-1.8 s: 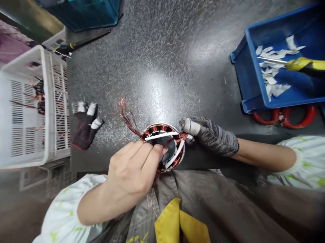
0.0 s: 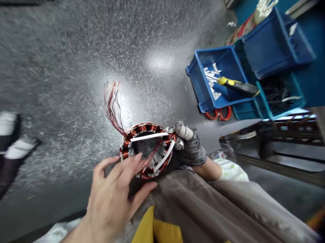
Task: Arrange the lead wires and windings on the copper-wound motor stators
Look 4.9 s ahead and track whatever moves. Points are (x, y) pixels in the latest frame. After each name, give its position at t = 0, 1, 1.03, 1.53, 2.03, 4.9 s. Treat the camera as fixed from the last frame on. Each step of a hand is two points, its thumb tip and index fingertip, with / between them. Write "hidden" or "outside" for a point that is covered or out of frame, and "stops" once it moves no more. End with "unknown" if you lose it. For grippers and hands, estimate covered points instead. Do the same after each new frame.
copper-wound motor stator with silver casing: (148, 151) (154, 149) (154, 149) (153, 153) (151, 152) (136, 171)
left hand: (146, 177)/(143, 158) (157, 165)/(159, 166) (156, 166)/(159, 166) (149, 168)/(149, 164) (175, 170)/(163, 159) (95, 207)/(102, 214)

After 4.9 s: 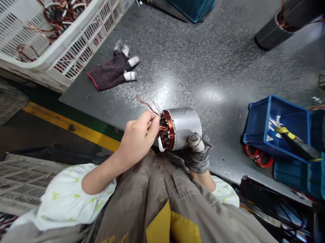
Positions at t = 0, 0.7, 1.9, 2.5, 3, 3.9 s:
copper-wound motor stator with silver casing: (180, 129) (179, 126) (176, 127) (174, 126) (179, 126) (172, 127)
left hand: (159, 121)/(155, 130) (160, 125)/(155, 136) (156, 129)/(145, 137) (154, 129)/(145, 138) (159, 132)/(150, 142) (160, 130)/(148, 136)
right hand: (182, 136)/(179, 127) (189, 133)/(180, 133) (183, 138)/(195, 114) (185, 135)/(189, 116) (192, 133)/(197, 111) (171, 141)/(180, 116)

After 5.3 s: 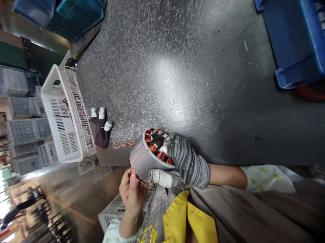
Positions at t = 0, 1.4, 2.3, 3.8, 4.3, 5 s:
copper-wound motor stator with silver casing: (150, 156) (151, 156) (161, 150) (149, 167) (151, 158) (154, 162)
left hand: (134, 175)/(138, 174) (139, 172)/(142, 170) (130, 177)/(150, 176) (140, 178)/(145, 169) (140, 173)/(143, 178) (144, 182)/(151, 189)
right hand: (147, 173)/(144, 151) (151, 174)/(149, 149) (175, 140)/(169, 128) unknown

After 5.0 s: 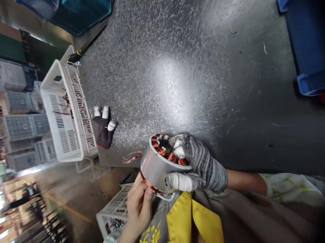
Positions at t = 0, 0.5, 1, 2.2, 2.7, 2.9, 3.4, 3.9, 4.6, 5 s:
copper-wound motor stator with silver casing: (162, 165) (163, 163) (163, 164) (161, 165) (162, 166) (164, 164) (161, 165) (159, 159) (162, 165) (160, 164)
right hand: (165, 176)/(170, 164) (166, 178)/(168, 161) (165, 176)/(167, 166) (162, 185)/(170, 166) (159, 178)/(173, 167) (160, 177)/(173, 169) (159, 179)/(169, 166) (155, 172)/(157, 155) (166, 161)/(178, 155) (160, 170)/(171, 164)

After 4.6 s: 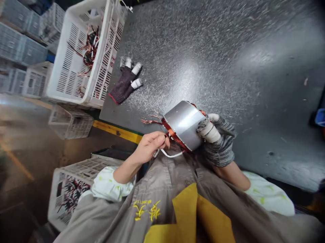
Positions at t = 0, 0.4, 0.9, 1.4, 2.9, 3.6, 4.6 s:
copper-wound motor stator with silver casing: (184, 126) (185, 124) (183, 125) (183, 125) (186, 123) (187, 126) (175, 130)
left hand: (165, 136)/(168, 145) (163, 134)/(162, 148) (162, 137)/(159, 143) (168, 134)/(161, 143) (166, 130)/(164, 138) (157, 134)/(160, 129) (168, 133)/(155, 146)
right hand: (196, 121)/(200, 125) (192, 123)/(193, 129) (196, 123)/(196, 118) (189, 125)/(190, 126) (194, 124)/(196, 126) (198, 122)/(201, 123) unknown

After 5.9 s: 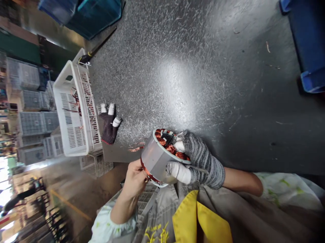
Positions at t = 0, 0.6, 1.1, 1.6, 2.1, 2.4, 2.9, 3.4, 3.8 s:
left hand: (155, 173)/(154, 174) (145, 195)/(146, 179) (147, 175)/(148, 174) (144, 176)/(149, 177) (146, 175)/(150, 175) (146, 174)/(151, 177) (145, 174)/(149, 175) (144, 173)/(147, 175) (147, 176)/(151, 180)
right hand: (163, 166)/(162, 160) (173, 162)/(176, 157) (161, 166)/(172, 161) (160, 163)/(167, 160) (161, 161)/(167, 158) (161, 163)/(167, 159) (158, 165)/(162, 160) (158, 168)/(158, 158) (159, 167)/(160, 155)

